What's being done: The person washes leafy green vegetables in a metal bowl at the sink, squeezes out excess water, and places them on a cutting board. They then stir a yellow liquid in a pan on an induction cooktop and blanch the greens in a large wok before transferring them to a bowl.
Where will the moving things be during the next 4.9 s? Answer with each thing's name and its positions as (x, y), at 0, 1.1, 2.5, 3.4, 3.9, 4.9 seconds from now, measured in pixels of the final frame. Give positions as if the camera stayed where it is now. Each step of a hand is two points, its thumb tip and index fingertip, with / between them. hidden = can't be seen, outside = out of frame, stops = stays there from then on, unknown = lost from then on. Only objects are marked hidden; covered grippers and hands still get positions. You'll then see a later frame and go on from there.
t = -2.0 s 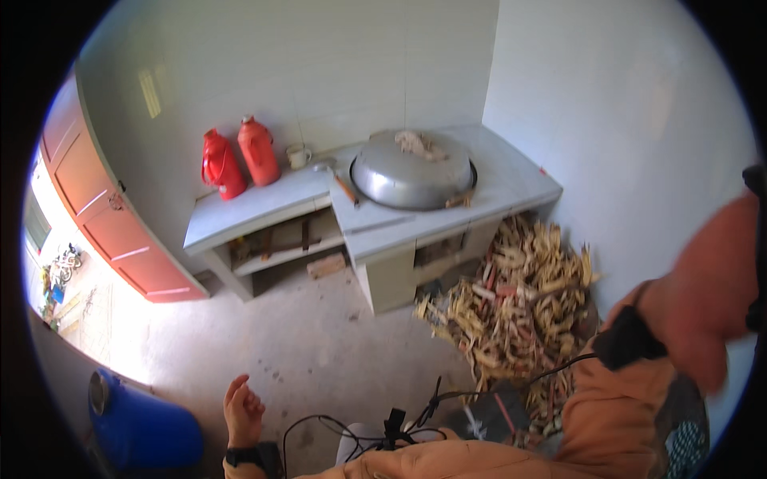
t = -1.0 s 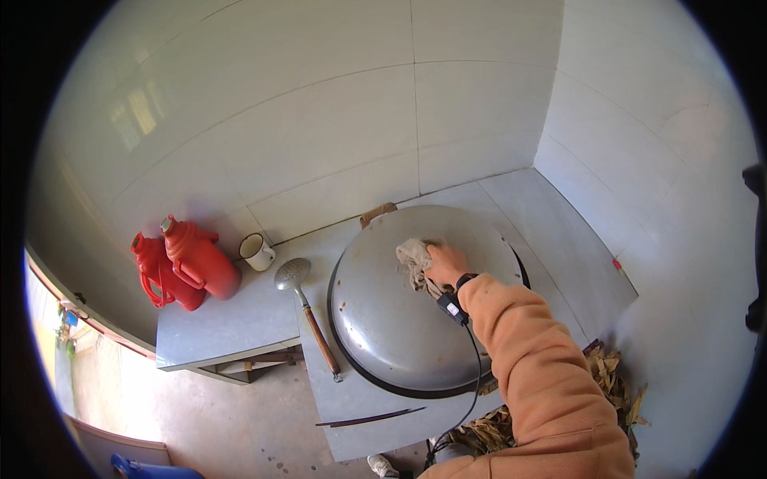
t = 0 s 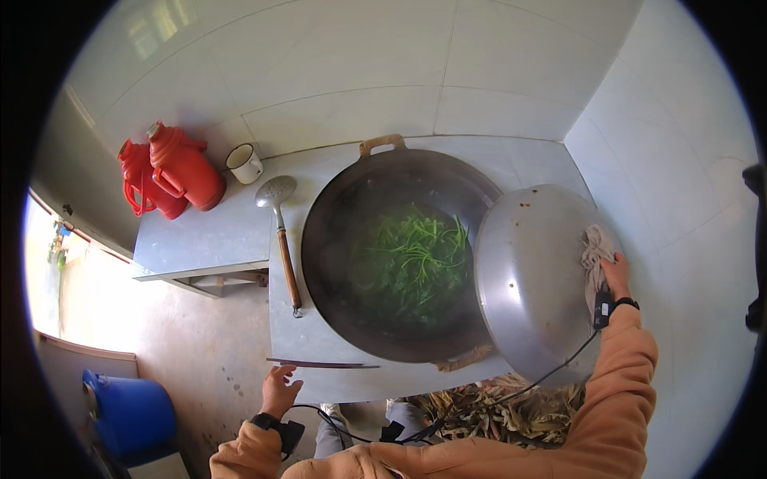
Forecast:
beige cloth rag: (597, 257) (609, 287) stops
pair of dark wooden chopsticks: (322, 364) (321, 363) (428, 252) (430, 236) (419, 239) (439, 246)
metal skimmer with wooden handle: (282, 239) (282, 239) (255, 225) (302, 236) (301, 261) (342, 249)
bunch of leafy greens: (417, 263) (417, 263) (417, 263) (412, 246) (411, 264) (398, 243)
left hand: (299, 383)/(292, 369) (290, 379)/(289, 374) (259, 262)/(255, 258) (279, 280)/(280, 276) (274, 306)/(280, 299) (331, 275)/(337, 280)
right hand: (601, 258)/(606, 253) (300, 381)/(294, 372) (419, 240)/(418, 237) (429, 231)/(427, 230) (415, 229)/(413, 229) (448, 239)/(441, 239)

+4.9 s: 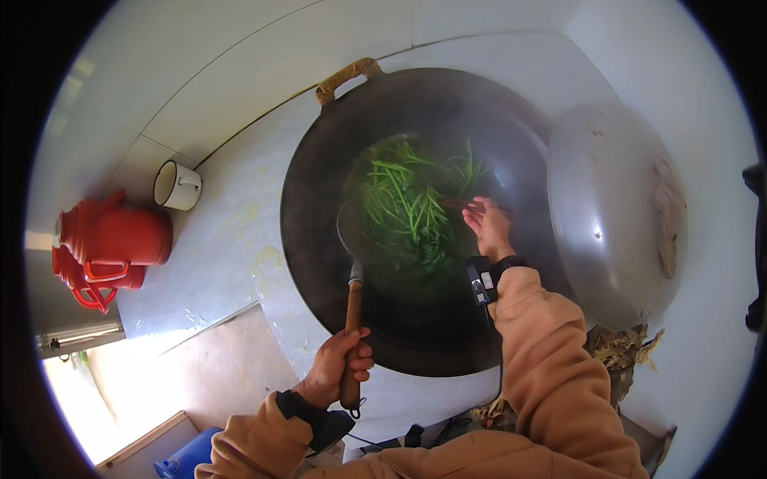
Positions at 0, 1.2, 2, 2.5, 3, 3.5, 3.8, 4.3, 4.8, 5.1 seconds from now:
pair of dark wooden chopsticks: (470, 206) (507, 251) (424, 225) (479, 174) (426, 175) (495, 234) (498, 242) (474, 205) (523, 171) (527, 158)
metal skimmer with wooden handle: (355, 290) (352, 299) (366, 288) (361, 293) (358, 291) (361, 292) (363, 287) (368, 269) (350, 305) (354, 295)
bunch of leafy greens: (407, 206) (398, 230) (372, 228) (384, 229) (392, 235) (400, 224) (394, 225) (383, 216) (369, 175) (372, 155)
left hand: (356, 333)/(366, 333) (352, 354)/(353, 351) (368, 349)/(361, 345) (367, 356)/(364, 349) (364, 355)/(360, 350) (362, 341)/(355, 343) (362, 339)/(354, 340) (366, 339)/(358, 328) (341, 403)/(338, 380) (334, 393)/(334, 369)
right hand: (485, 199)/(475, 199) (511, 241)/(502, 241) (416, 218)/(412, 220) (477, 171)/(470, 176) (419, 171)/(411, 179) (493, 229)/(486, 231) (501, 233)/(493, 233) (477, 194)/(468, 194) (531, 152)/(511, 150) (537, 145)/(515, 141)

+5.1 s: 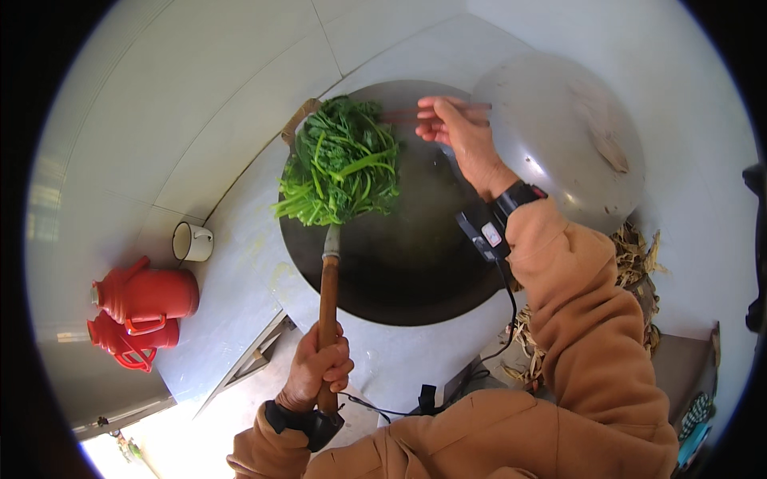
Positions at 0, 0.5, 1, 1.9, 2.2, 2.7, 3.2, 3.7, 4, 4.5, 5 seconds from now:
pair of dark wooden chopsticks: (436, 115) (441, 116) (432, 109) (389, 176) (429, 68) (451, 211) (438, 218) (470, 184) (438, 115) (481, 172) (452, 228)
metal skimmer with wooden handle: (331, 260) (338, 266) (333, 270) (337, 282) (332, 256) (345, 282) (338, 256) stops
bunch of leafy greens: (340, 164) (362, 181) (353, 182) (334, 204) (339, 161) (350, 187) (351, 167) (348, 180) (342, 185) (348, 182) (349, 181)
left hand: (344, 353)/(340, 334) (346, 349)/(346, 333) (339, 353)/(338, 337) (354, 361)/(351, 346) (346, 348)/(345, 326) (360, 364)/(358, 345) (347, 334)/(348, 316) (349, 330)/(349, 315) (344, 330)/(344, 316) (348, 332)/(347, 317) (349, 330)/(351, 314)
right hand: (438, 102)/(423, 106) (441, 105)/(427, 110) (429, 95)/(414, 101) (376, 173)/(371, 171) (477, 19)/(454, 40) (451, 198)/(448, 199) (436, 208)/(433, 213) (486, 170)/(473, 176) (486, 97)/(461, 100) (481, 163)/(472, 168) (455, 218)/(451, 222)

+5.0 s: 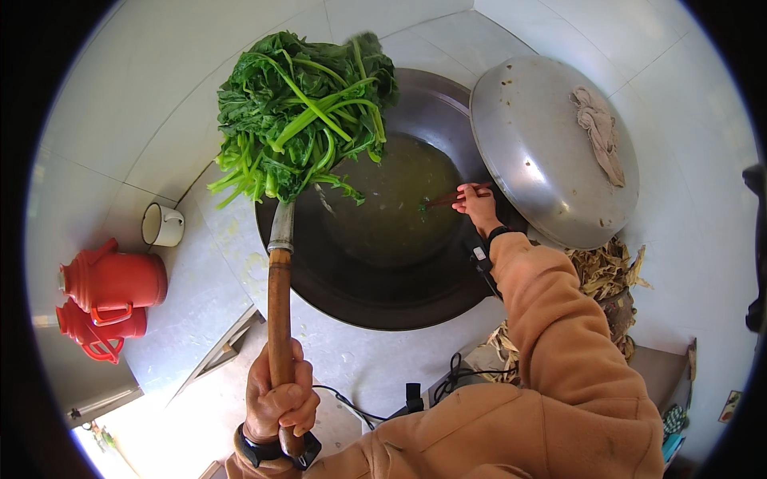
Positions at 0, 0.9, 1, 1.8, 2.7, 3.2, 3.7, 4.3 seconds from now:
pair of dark wooden chopsticks: (458, 196) hidden hidden hidden outside outside outside outside
metal skimmer with wooden handle: (279, 254) hidden hidden hidden outside outside outside outside
bunch of leafy greens: (303, 117) hidden hidden hidden outside outside outside outside

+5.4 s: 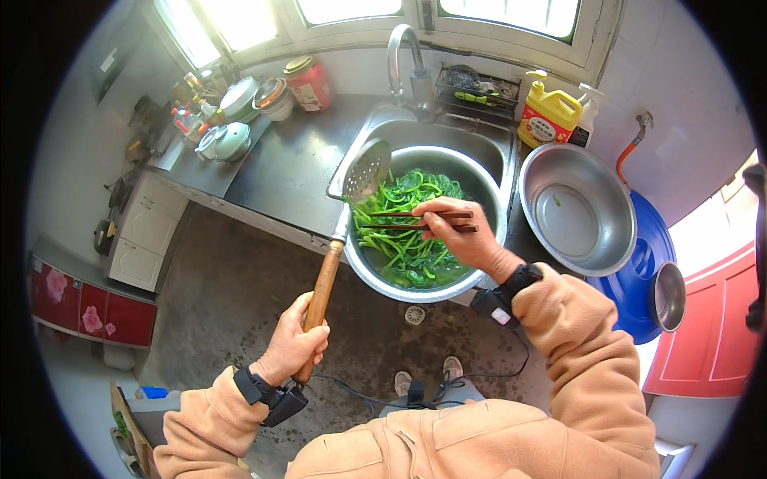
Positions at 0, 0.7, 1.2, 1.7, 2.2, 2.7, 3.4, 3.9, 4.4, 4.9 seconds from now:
pair of dark wooden chopsticks: (417, 222) (453, 219) (547, 204) (507, 154) (490, 190) (465, 223) (453, 271) (564, 344) hidden hidden
metal skimmer with wooden handle: (337, 245) (355, 259) (357, 251) (368, 299) (333, 301) (306, 275) (285, 295) (570, 397) hidden hidden
bunch of leafy greens: (410, 228) (410, 228) (410, 228) (410, 228) (430, 226) (411, 223) (429, 217) (429, 217) hidden hidden
left hand: (329, 332)/(326, 303) (337, 351)/(333, 313) (336, 351)/(340, 314) (337, 395)/(342, 361) (325, 388)/(321, 355) (306, 362)/(304, 333) (282, 368)/(291, 336) (472, 436)/(496, 405) outside unknown
right hand: (428, 216)/(418, 213) (472, 206)/(456, 203) (570, 198)/(553, 189) (530, 141)/(513, 139) (503, 174)/(491, 180) (482, 221)/(477, 222) (465, 268)/(476, 257) (559, 434)/(562, 422) outside unknown

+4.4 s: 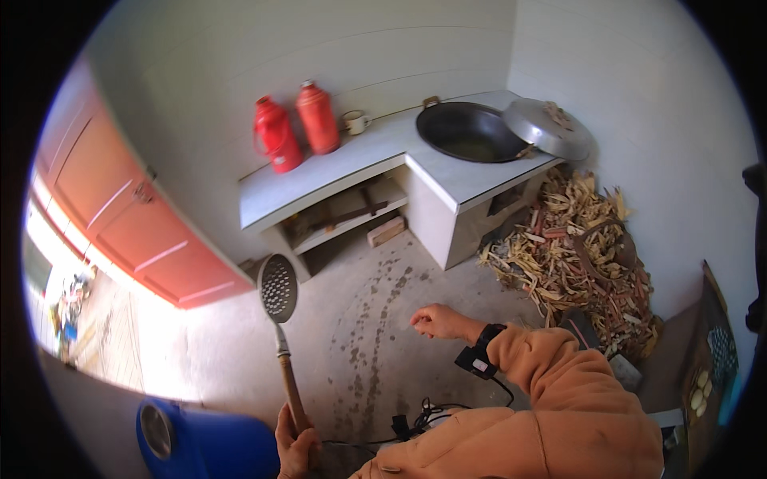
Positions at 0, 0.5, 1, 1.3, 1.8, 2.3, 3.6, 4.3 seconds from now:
beige cloth rag: (558, 116) (558, 116) (558, 116) (558, 116) (558, 116) (558, 116) (523, 110) (376, 142)
metal skimmer with wooden handle: (284, 354) (288, 201) (279, 181) (297, 163) (305, 155) stops
left hand: (316, 432)/(302, 406) (296, 241)/(290, 229) (297, 196)/(287, 191) (318, 169)/(305, 177) (319, 163)/(313, 164) (349, 153)/(347, 154) (426, 146)/(424, 145) (337, 195)/(336, 196)
right hand: (413, 329)/(411, 327) (385, 228)/(385, 229) (374, 172)/(374, 175) (395, 161)/(396, 164) (401, 156)/(402, 158) (512, 125)/(514, 126) (529, 69)/(522, 70) (378, 138)/(379, 125)

